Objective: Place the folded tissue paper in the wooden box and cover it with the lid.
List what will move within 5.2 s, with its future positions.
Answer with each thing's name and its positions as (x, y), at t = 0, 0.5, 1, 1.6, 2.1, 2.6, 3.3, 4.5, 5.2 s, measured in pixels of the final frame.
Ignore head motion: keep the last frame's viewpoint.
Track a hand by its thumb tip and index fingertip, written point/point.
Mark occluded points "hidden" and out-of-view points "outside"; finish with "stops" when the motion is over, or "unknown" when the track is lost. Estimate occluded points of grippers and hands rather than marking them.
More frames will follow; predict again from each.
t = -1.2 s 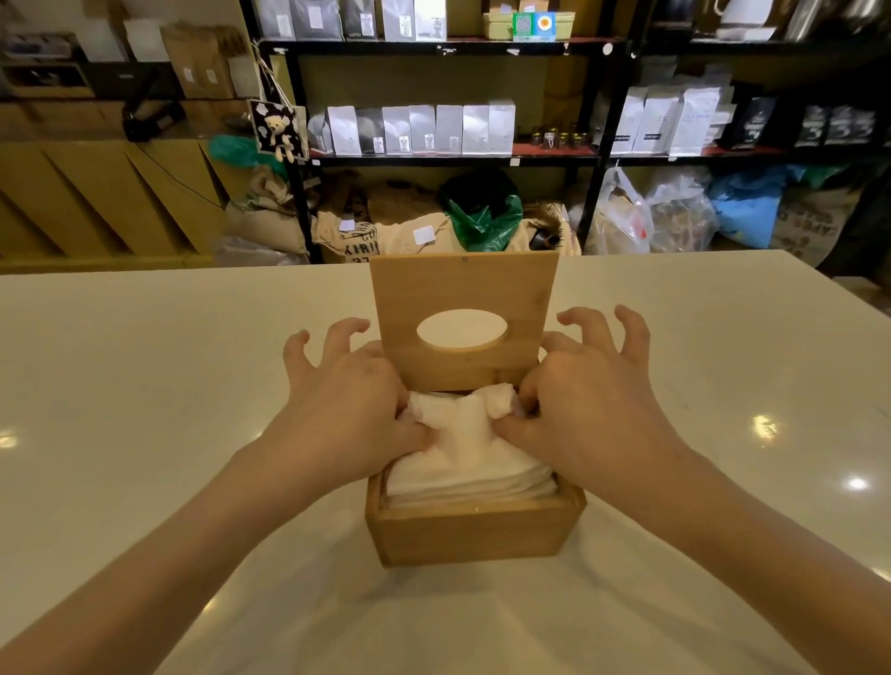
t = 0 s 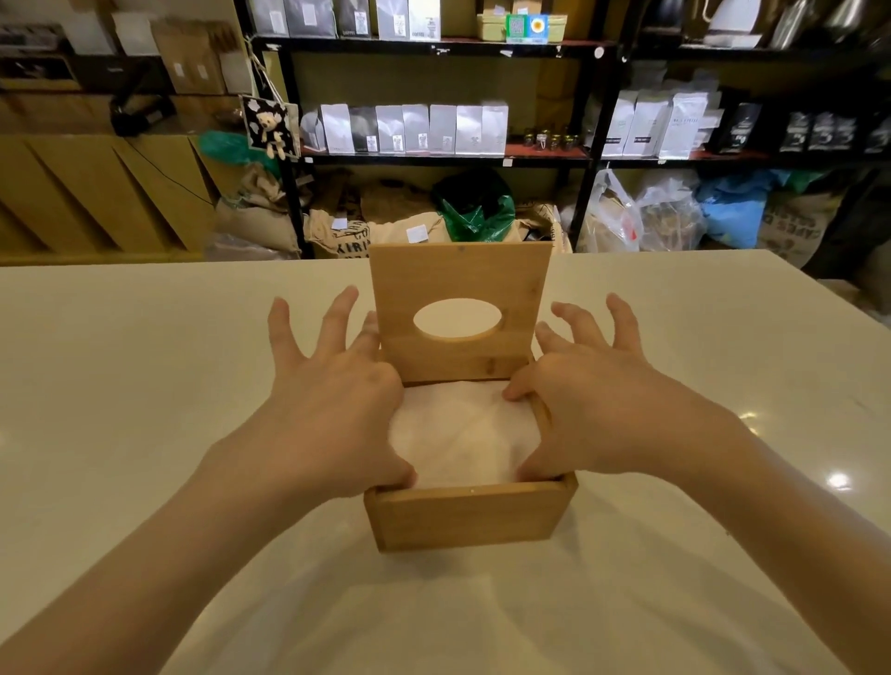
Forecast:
white folded tissue paper: (462, 434) (461, 440) (460, 439) (462, 437) (468, 447) (468, 447) (468, 447) (444, 427) (441, 421)
wooden lid with oval hole: (459, 312) (459, 312) (459, 312) (459, 312) (459, 312) (461, 327) (462, 416) (463, 424) (463, 424)
left hand: (423, 463)/(399, 404) (460, 409)/(441, 386) (434, 428)/(421, 396) (432, 442)/(422, 398) (455, 297)/(434, 164) (432, 302)/(425, 271) (435, 484)/(439, 429) (433, 453)/(424, 339) (432, 450)/(418, 337)
right hand: (512, 459)/(497, 388) (459, 394)/(460, 379) (473, 408)/(461, 378) (495, 422)/(491, 376) (492, 295)/(500, 181) (513, 288)/(503, 276) (527, 473)/(512, 418) (440, 415)/(414, 411) (432, 415)/(433, 427)

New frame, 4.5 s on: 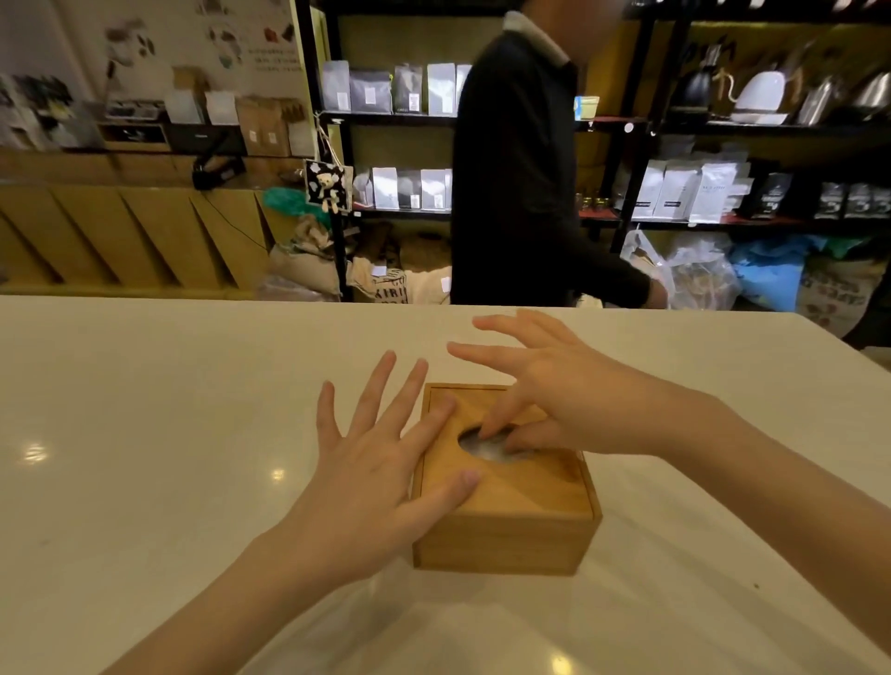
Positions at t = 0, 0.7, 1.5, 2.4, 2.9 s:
white folded tissue paper: (487, 447) (484, 443) (497, 443) (498, 433) (503, 410)
left hand: (477, 469)/(469, 374) (475, 467)/(464, 372) (478, 470)/(464, 375) (497, 475)/(502, 403) (503, 433)/(495, 425)
right hand: (480, 442)/(455, 438) (471, 443)/(471, 455) (477, 411)/(469, 409) (489, 404)/(475, 410) (497, 444)/(490, 387)

